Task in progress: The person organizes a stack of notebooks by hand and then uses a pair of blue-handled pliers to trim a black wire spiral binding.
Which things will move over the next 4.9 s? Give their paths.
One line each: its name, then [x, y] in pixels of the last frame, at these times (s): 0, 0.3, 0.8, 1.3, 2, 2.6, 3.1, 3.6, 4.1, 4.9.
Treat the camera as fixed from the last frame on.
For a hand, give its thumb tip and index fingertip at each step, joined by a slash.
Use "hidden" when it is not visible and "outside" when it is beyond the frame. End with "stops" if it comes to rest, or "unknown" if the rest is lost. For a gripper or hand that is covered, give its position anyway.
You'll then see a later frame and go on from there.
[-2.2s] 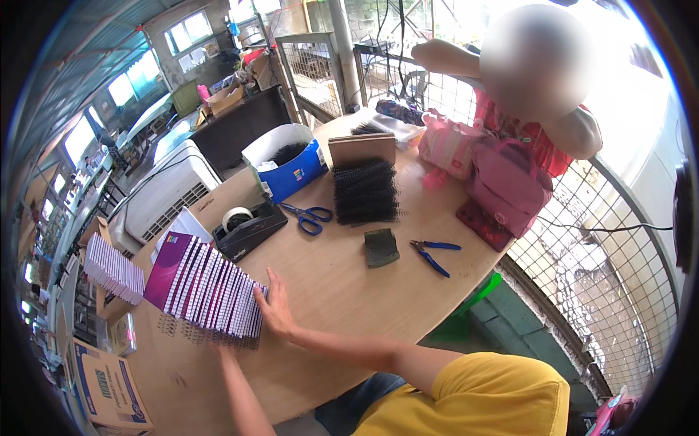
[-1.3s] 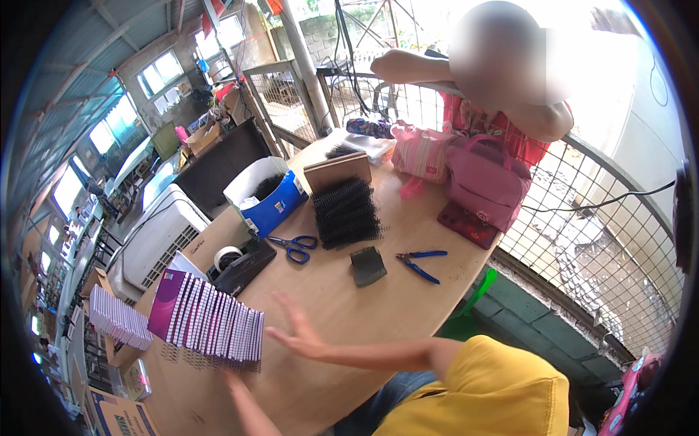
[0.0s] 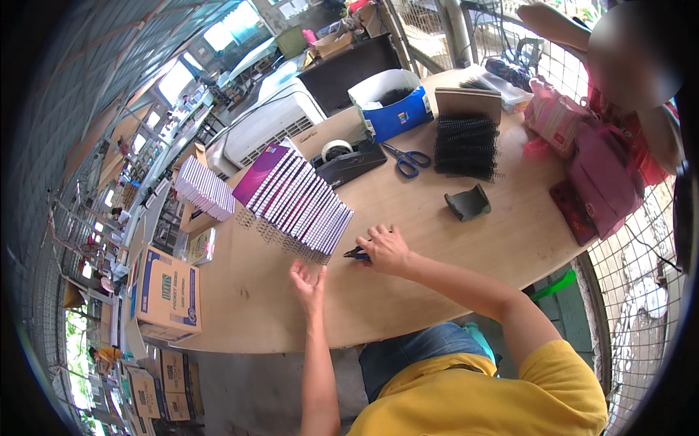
blue-handled pliers: [360, 253] [349, 250] [340, 252] [335, 253] [333, 252] [334, 253] [339, 252] [347, 250] [341, 252] [341, 251]
left hand: [325, 268]/[298, 261] [335, 260]/[315, 255] [330, 258]/[315, 253] [328, 259]/[314, 256] [328, 258]/[313, 255] [327, 259]/[312, 257] [328, 260]/[311, 255] [334, 259]/[319, 252] stops
right hand: [365, 266]/[361, 243] [352, 262]/[354, 240] [351, 255]/[353, 242] [344, 256]/[348, 244] [345, 253]/[347, 241] [347, 256]/[347, 241] [348, 256]/[349, 241] [356, 260]/[358, 238] [348, 262]/[354, 241] [348, 261]/[353, 241]

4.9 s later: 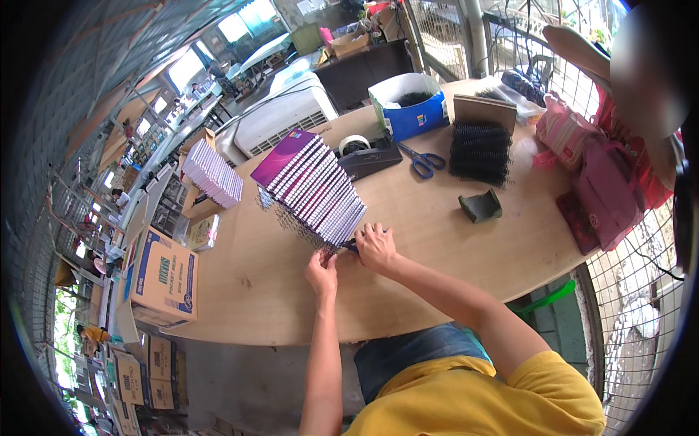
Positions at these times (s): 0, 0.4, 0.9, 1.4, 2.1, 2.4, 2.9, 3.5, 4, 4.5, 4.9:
left hand: [334, 257]/[326, 251] [335, 254]/[328, 247] [333, 255]/[324, 248] [332, 255]/[325, 248] [331, 254]/[324, 248] [330, 254]/[324, 249] [327, 254]/[324, 250] [325, 252]/[322, 247] [323, 251]/[318, 246] stops

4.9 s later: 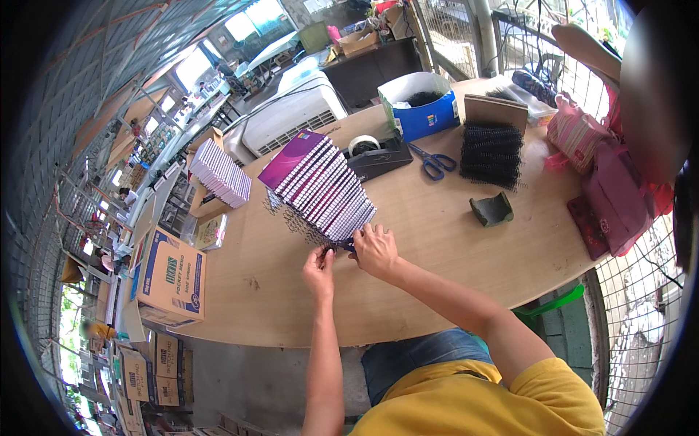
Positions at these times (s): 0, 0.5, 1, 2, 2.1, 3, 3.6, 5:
blue-handled pliers: [347, 245] [345, 245] [429, 205] [424, 200] [422, 201] [427, 203] [371, 243] [352, 240]
black wire spiral offcuts: [323, 254] [324, 256] [377, 250] hidden hidden hidden hidden hidden
left hand: [329, 251]/[325, 246] [329, 252]/[324, 247] [372, 252]/[371, 247] [420, 88]/[383, 62] [419, 85]/[379, 59] [290, 263]/[270, 259] [332, 253]/[320, 245] [319, 245]/[314, 243]
right hand: [354, 256]/[362, 238] [351, 255]/[360, 241] [422, 197]/[416, 207] [424, 191]/[413, 201] [424, 190]/[413, 201] [428, 191]/[418, 198] [377, 255]/[381, 235] [359, 250]/[363, 229]

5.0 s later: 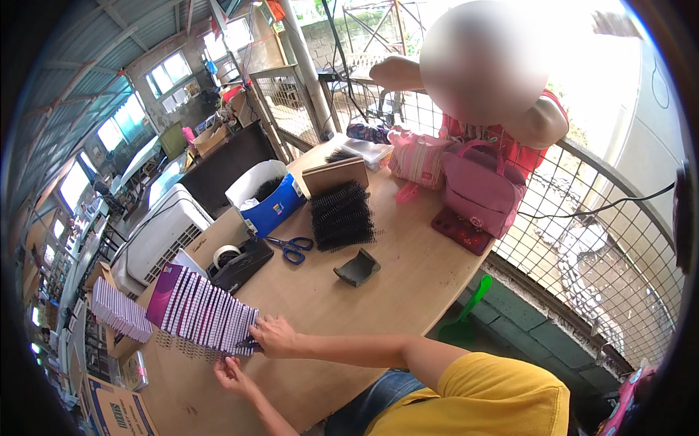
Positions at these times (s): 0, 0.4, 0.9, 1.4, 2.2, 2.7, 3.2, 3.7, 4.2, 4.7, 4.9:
blue-handled pliers: [251, 344] [253, 350] [256, 350] [258, 350] [245, 347] [245, 343] [243, 347] [242, 345] stops
right hand: [261, 350]/[256, 331] [264, 360]/[257, 340] [265, 357]/[259, 338] [265, 356]/[260, 338] [255, 352]/[255, 337] [255, 350]/[255, 334] [252, 351]/[256, 339] [252, 351]/[252, 335] [249, 349]/[250, 333] stops

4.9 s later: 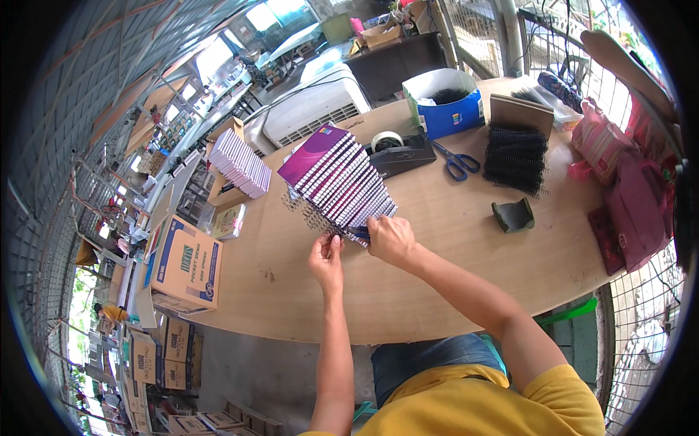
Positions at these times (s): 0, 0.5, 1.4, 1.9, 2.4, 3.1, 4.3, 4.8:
blue-handled pliers: [359, 232] [358, 229] [356, 230] [356, 228] [353, 223] [349, 224] [345, 219] [348, 214]
left hand: [334, 237]/[332, 234] [333, 234]/[329, 229] [332, 235]/[328, 229] [330, 232]/[326, 226] [328, 229]/[326, 224] [322, 225]/[320, 221] [318, 225]/[314, 219] [316, 221]/[311, 215]
right hand: [363, 242]/[375, 228] [366, 239]/[377, 221] [362, 243]/[373, 227] [364, 237]/[374, 222] [362, 234]/[372, 219] [359, 234]/[365, 218] [355, 232]/[365, 215] [355, 226]/[365, 208]

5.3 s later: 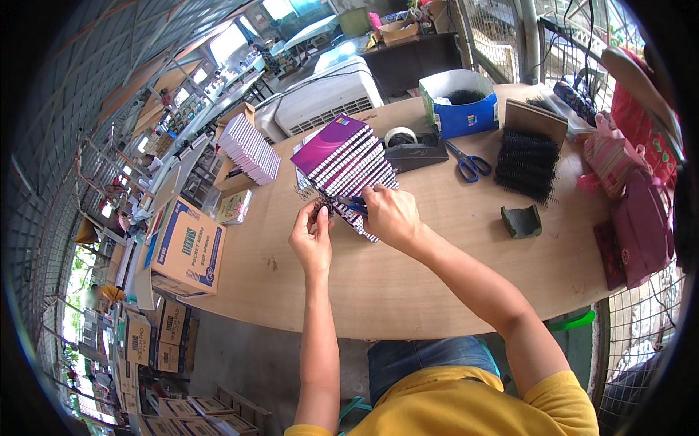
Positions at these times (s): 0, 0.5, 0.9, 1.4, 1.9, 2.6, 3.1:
left hand: [323, 210]/[320, 203] [323, 205]/[317, 194] [317, 202]/[317, 195] [318, 203]/[318, 197] [321, 205]/[319, 198] [350, 226]/[358, 224] [377, 259]/[377, 254]
right hand: [359, 218]/[371, 201] [356, 213]/[371, 189] [359, 212]/[370, 197] [353, 211]/[372, 185] [356, 208]/[373, 191] [456, 209]/[448, 217] [459, 207]/[450, 220]

